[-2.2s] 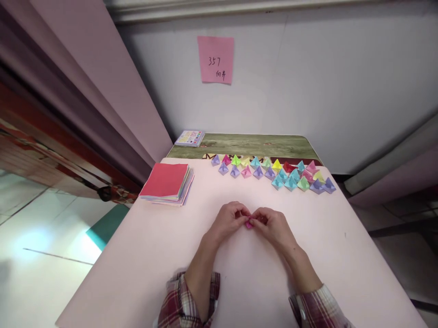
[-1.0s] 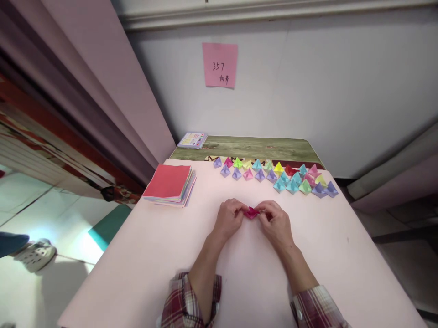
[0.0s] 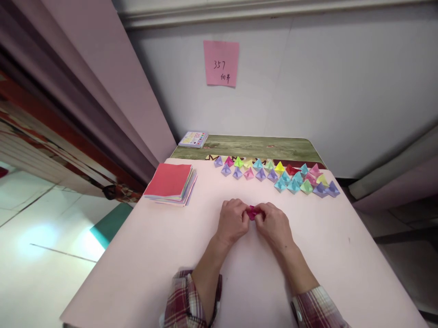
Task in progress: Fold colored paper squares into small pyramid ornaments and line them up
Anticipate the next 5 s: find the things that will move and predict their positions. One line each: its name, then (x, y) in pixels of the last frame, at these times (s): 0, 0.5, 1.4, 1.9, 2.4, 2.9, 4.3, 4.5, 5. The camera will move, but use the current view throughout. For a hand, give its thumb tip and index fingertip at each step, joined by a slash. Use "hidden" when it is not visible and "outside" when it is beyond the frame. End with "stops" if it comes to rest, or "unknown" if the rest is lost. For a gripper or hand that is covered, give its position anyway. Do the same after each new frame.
left hand: (246, 213)/(251, 214) (246, 214)/(251, 213) (242, 214)/(251, 215) (246, 213)/(253, 211) (249, 210)/(250, 214) (248, 210)/(251, 214) (250, 211)/(252, 212) (250, 211)/(252, 212) (245, 205)/(241, 204)
right hand: (261, 214)/(254, 213) (257, 213)/(254, 213) (257, 213)/(256, 214) (258, 210)/(256, 215) (258, 212)/(257, 216) (257, 213)/(255, 214) (261, 209)/(258, 214) (260, 208)/(258, 215) (259, 203)/(267, 219)

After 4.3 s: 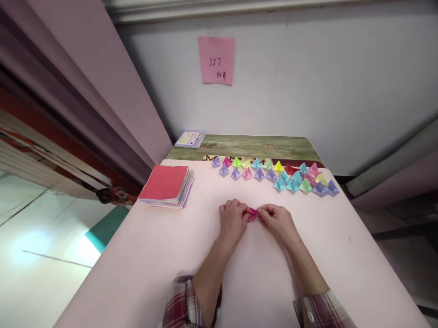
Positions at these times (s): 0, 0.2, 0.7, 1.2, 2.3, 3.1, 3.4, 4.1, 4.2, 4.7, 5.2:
magenta origami pyramid: (252, 215) (252, 215) (250, 215) (249, 214) (249, 218) (266, 185) stops
left hand: (249, 213)/(251, 214) (249, 213)/(251, 214) (244, 208)/(240, 207) (244, 210)/(241, 216) (229, 196)/(230, 211) (233, 200)/(231, 212) (233, 200)/(232, 212) (234, 212)/(234, 205) (219, 212)/(216, 202) (179, 210)/(173, 200) (177, 206)/(172, 199)
right hand: (261, 211)/(257, 216) (259, 210)/(257, 217) (258, 205)/(266, 221) (255, 212)/(258, 223) (255, 216)/(253, 219) (269, 186)/(273, 187) (269, 180)/(275, 185) (274, 241)/(282, 255) (274, 243)/(282, 257) (273, 249)/(279, 260) (273, 249)/(278, 258)

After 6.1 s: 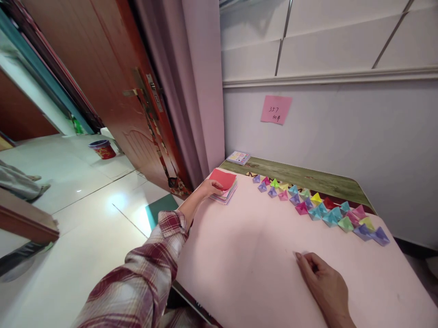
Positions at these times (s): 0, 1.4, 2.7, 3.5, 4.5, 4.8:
red origami paper: (222, 179) (291, 246) (291, 239) (296, 224) (278, 215) (282, 218)
left hand: (224, 195)/(222, 188) (267, 249)/(276, 250) (286, 252)/(290, 249) (286, 226)/(291, 234) (284, 217)/(285, 218) (290, 223)/(291, 223)
right hand: (299, 255)/(303, 269) (307, 262)/(304, 240) (305, 244)/(315, 238) (302, 229)/(303, 227) (291, 231)/(292, 230) (295, 227)/(301, 231)

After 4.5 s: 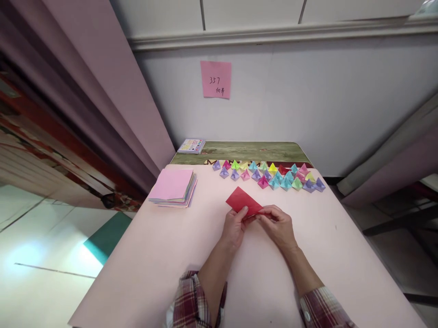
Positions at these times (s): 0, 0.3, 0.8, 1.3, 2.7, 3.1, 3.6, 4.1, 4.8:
red origami paper: (244, 203) (248, 205) (258, 215) (257, 215) (249, 209) (249, 203) (251, 208) (254, 210) (250, 213)
left hand: (249, 206)/(250, 205) (256, 210)/(257, 208) (260, 218)/(259, 213) (259, 215)/(259, 213) (243, 204)/(243, 207) (243, 199)/(247, 200) (248, 202)/(250, 203) (249, 204)/(248, 207) (240, 196)/(248, 205)
right hand: (259, 216)/(259, 214) (261, 211)/(267, 211) (264, 210)/(264, 201) (264, 214)/(263, 201) (250, 207)/(252, 211) (260, 197)/(252, 200) (254, 203)/(252, 205) (256, 205)/(254, 202) (257, 208)/(252, 204)

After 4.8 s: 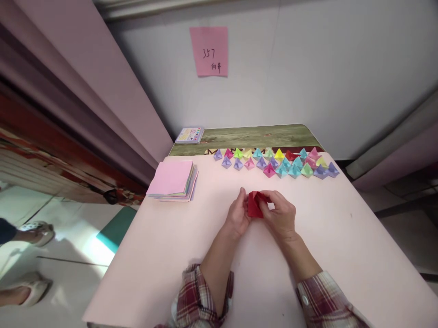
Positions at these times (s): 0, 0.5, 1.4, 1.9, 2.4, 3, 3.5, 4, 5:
red origami paper: (256, 205) (252, 210) (256, 200) (254, 196) (252, 202) (259, 201) (257, 200) (260, 209) (249, 201)
left hand: (244, 188)/(254, 196) (251, 196)/(251, 197) (249, 191)/(255, 193) (254, 200)/(253, 191) (247, 192)/(247, 197) (255, 200)/(253, 197) (254, 197)/(247, 199) (258, 203)/(252, 199) (248, 198)/(249, 197)
right hand: (264, 200)/(258, 196) (264, 205)/(253, 198) (266, 195)/(263, 194) (264, 199)/(262, 192) (262, 200)/(258, 196) (260, 199)/(260, 195) (262, 196)/(265, 194) (259, 198)/(258, 199) (255, 207)/(253, 202)

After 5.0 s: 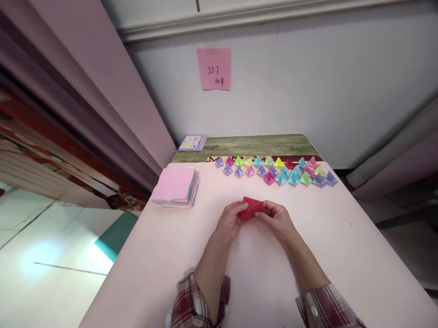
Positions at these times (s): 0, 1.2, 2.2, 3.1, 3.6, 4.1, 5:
red origami paper: (250, 208) (252, 205) (258, 202) (249, 200) (255, 208) (253, 210) (251, 205)
right hand: (255, 214)/(254, 209) (257, 206)/(256, 207) (264, 202)/(263, 203) (259, 204)/(255, 205) (261, 206)/(259, 206) (257, 209)/(258, 203) (260, 212)/(252, 209)

